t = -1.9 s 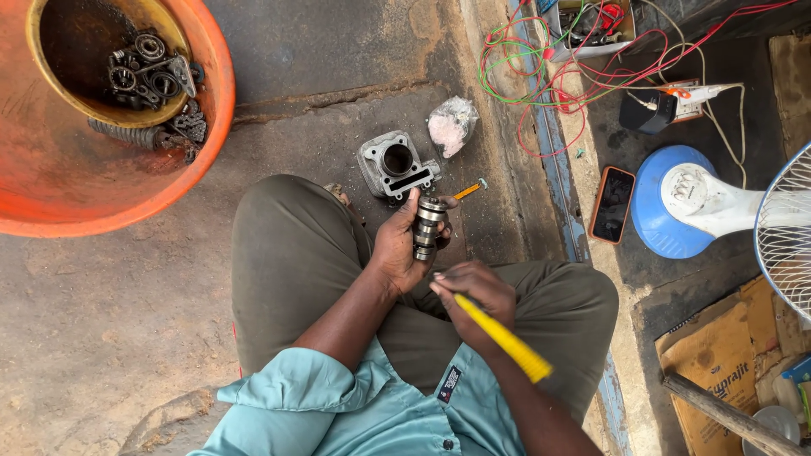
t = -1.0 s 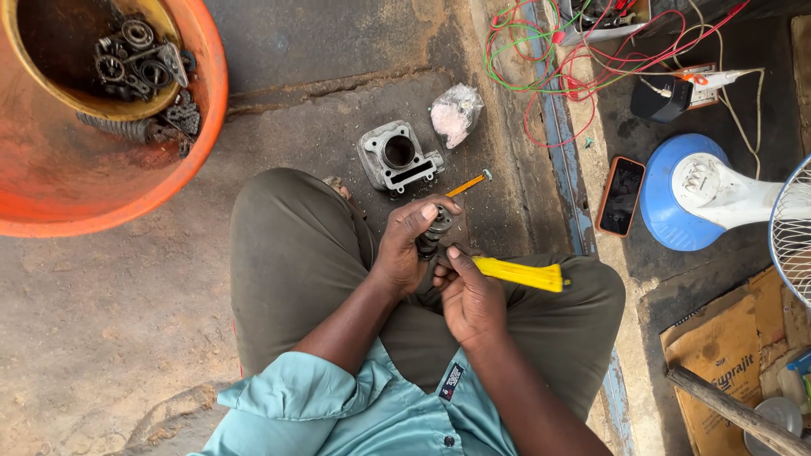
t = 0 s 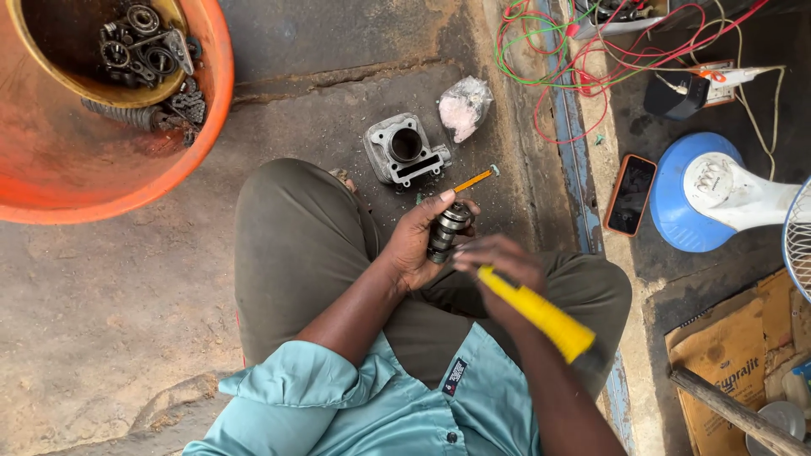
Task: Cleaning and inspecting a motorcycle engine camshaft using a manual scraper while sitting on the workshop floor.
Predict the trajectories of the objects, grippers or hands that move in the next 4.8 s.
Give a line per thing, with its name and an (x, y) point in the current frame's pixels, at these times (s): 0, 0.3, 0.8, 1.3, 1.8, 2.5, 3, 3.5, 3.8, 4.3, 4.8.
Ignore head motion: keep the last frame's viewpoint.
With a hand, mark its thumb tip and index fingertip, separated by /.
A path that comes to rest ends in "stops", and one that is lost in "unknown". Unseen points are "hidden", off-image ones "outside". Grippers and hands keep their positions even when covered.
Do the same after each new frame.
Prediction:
steel camshaft: (447, 231) (444, 224) (438, 223) (457, 263) (528, 399) (557, 445) outside outside outside outside outside
yellow utility knife: (535, 310) (538, 311) (551, 271) (587, 314) outside outside outside outside outside outside outside
left hand: (443, 192)/(471, 211) (440, 184)/(469, 204) (427, 179)/(460, 199) (434, 211)/(479, 234) (474, 336)/(562, 354) (488, 380)/(593, 400) (486, 410)/(585, 424) outside outside outside outside
right hand: (456, 268)/(459, 256) (464, 261)/(467, 250) (462, 254)/(465, 244) (489, 293)/(499, 284) (564, 409)/(586, 391) outside outside outside outside (647, 432)/(662, 379) (743, 420)/(751, 325)

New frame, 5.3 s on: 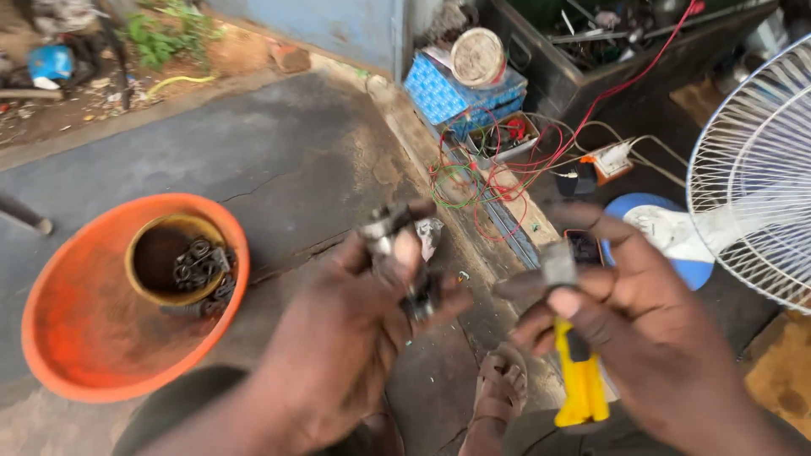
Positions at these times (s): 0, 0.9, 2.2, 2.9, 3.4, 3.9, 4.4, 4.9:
steel camshaft: (400, 263) (453, 216) (444, 197) stops
yellow utility knife: (577, 355) (512, 288) (497, 232) (500, 238) (505, 220) (502, 225) (499, 230) (505, 221)
left hand: (404, 246)/(425, 216) (461, 232)/(460, 211) (462, 214)/(450, 190) (467, 216)/(454, 190) (470, 217)/(458, 190) (467, 212)/(451, 180) (465, 210)/(454, 184) (468, 213)/(457, 185)
right hand: (566, 300)/(552, 225) (499, 259)/(500, 234) (475, 230)/(481, 218) (479, 235)/(481, 224) (481, 222)/(487, 208) (478, 223)/(485, 210) (477, 228)/(479, 216) (487, 218)/(494, 205)

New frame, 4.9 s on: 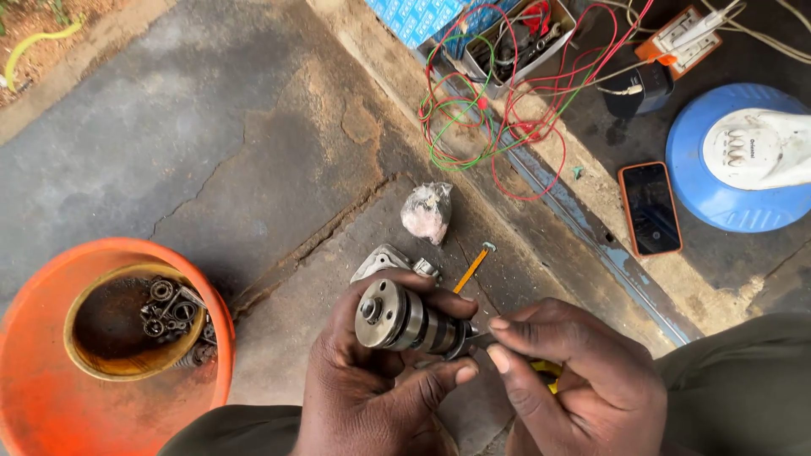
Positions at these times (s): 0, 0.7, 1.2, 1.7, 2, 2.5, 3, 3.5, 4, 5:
steel camshaft: (412, 324) (419, 320) (450, 339) (468, 347) (454, 341) (451, 338) (453, 330) (461, 334) (454, 337) (447, 337)
yellow utility knife: (542, 369) (548, 386) (613, 289) (616, 263) (610, 273) (607, 274) (609, 272) (590, 289) (532, 290) (562, 295)
left hand: (465, 368)/(425, 282) (465, 371)/(430, 280) (472, 394)/(464, 296) (480, 400)/(475, 304) (486, 404)/(469, 302) (482, 409)/(463, 295) (484, 408)/(472, 305) (493, 413)/(475, 302) (479, 418)/(478, 307) (473, 379)/(466, 330)
right hand: (501, 348)/(511, 326) (488, 365)/(490, 344) (514, 368)/(499, 351) (511, 392)/(493, 365) (517, 361)/(512, 350) (498, 367)/(502, 355) (512, 351)/(509, 343) (488, 384)/(504, 366) (500, 368)/(498, 351) (488, 392)/(483, 381)

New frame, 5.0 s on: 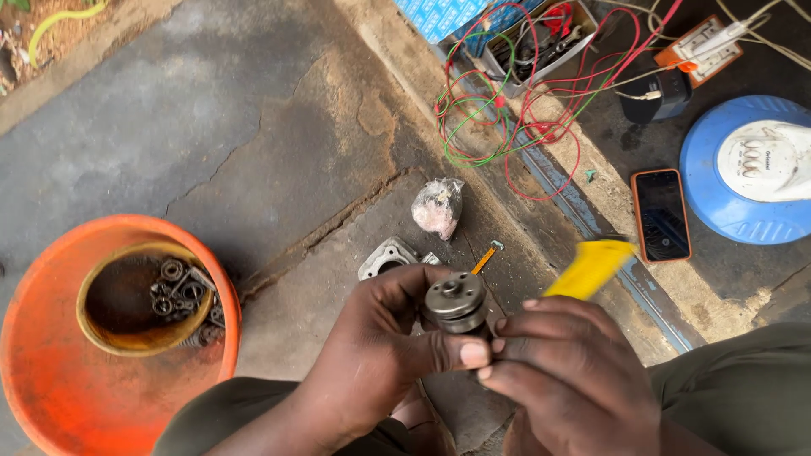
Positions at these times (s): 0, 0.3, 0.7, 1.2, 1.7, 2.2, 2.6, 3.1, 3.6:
steel camshaft: (461, 314) (454, 329) (454, 342) (476, 318) (468, 332) (472, 328) (473, 331) (473, 328) (458, 322)
yellow utility knife: (583, 276) (593, 275) (558, 264) (568, 266) (577, 258) (596, 259) (530, 272) (571, 268) hidden
left hand: (486, 355)/(480, 309) (483, 338)/(475, 285) (491, 316)/(464, 321) (489, 314)/(457, 292) (471, 313)/(446, 314) (478, 304)/(452, 302) (487, 322)/(473, 305) (490, 317)/(467, 298) (464, 340)/(448, 288)
right hand: (502, 368)/(498, 357) (497, 365)/(493, 342) (510, 350)/(492, 336) (510, 334)/(509, 327) (515, 358)/(487, 337) (525, 338)/(494, 323) (517, 345)/(512, 335) (535, 338)/(525, 328) unknown

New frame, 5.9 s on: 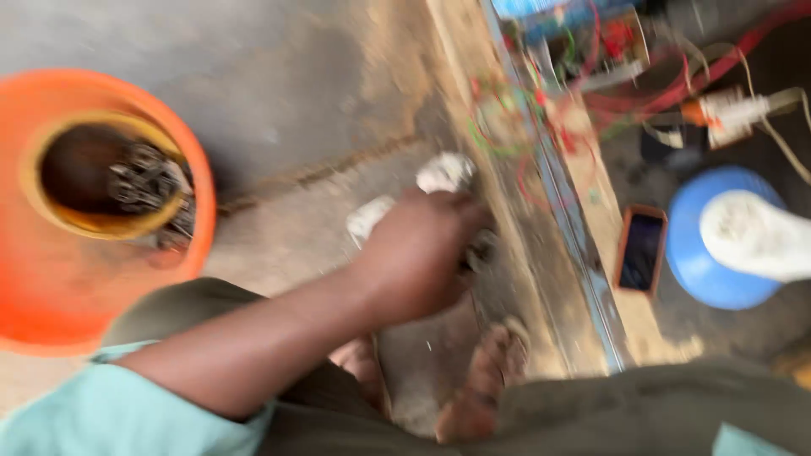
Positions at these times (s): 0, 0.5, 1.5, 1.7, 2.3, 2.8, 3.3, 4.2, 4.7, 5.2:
steel camshaft: (478, 251) (483, 311) (489, 331) (499, 340) (482, 338) (482, 339) (487, 336) (479, 337) (479, 335) (477, 303)
yellow utility knife: hidden (563, 369) (695, 354) (703, 363) (679, 364) (682, 388) (680, 332) (667, 281) (668, 304) (664, 296)
left hand: (457, 274)/(478, 233) (471, 334)/(498, 278) (475, 372)/(513, 301) (502, 391)/(531, 310) (492, 382)/(501, 317) (488, 379)/(490, 316) (490, 386)/(480, 324) (467, 379)/(479, 328) (468, 377)/(475, 326) (474, 346)/(473, 288)

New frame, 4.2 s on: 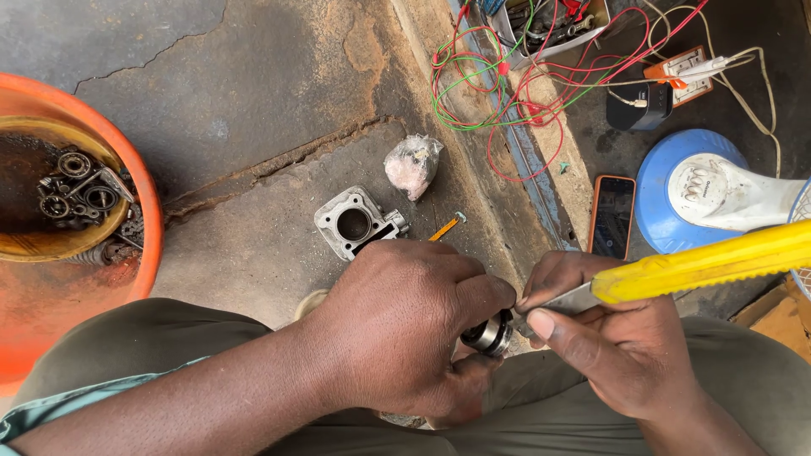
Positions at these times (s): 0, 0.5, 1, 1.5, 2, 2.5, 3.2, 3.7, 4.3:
steel camshaft: (484, 329) (484, 327) (481, 293) (486, 261) (492, 242) (473, 249) (458, 237) (460, 247) (461, 246)
yellow utility knife: (684, 270) (685, 294) (680, 286) (676, 282) (687, 326) (689, 310) (667, 368) (672, 372) (689, 372)
left hand: (471, 373)/(484, 320) (471, 371)/(479, 317) (478, 337)/(477, 277) (472, 296)/(462, 240) (466, 292)/(473, 254) (485, 267)/(465, 237) (463, 231)/(463, 213) (467, 208)/(466, 239) (465, 213)/(462, 230)
right hand: (545, 321)/(536, 308) (534, 333)/(530, 325) (526, 309)/(532, 294) (511, 285)/(530, 274) (514, 256)/(533, 257) (508, 252)/(529, 253) (495, 255)/(512, 239) (501, 251)/(526, 240) (510, 261)/(535, 256)

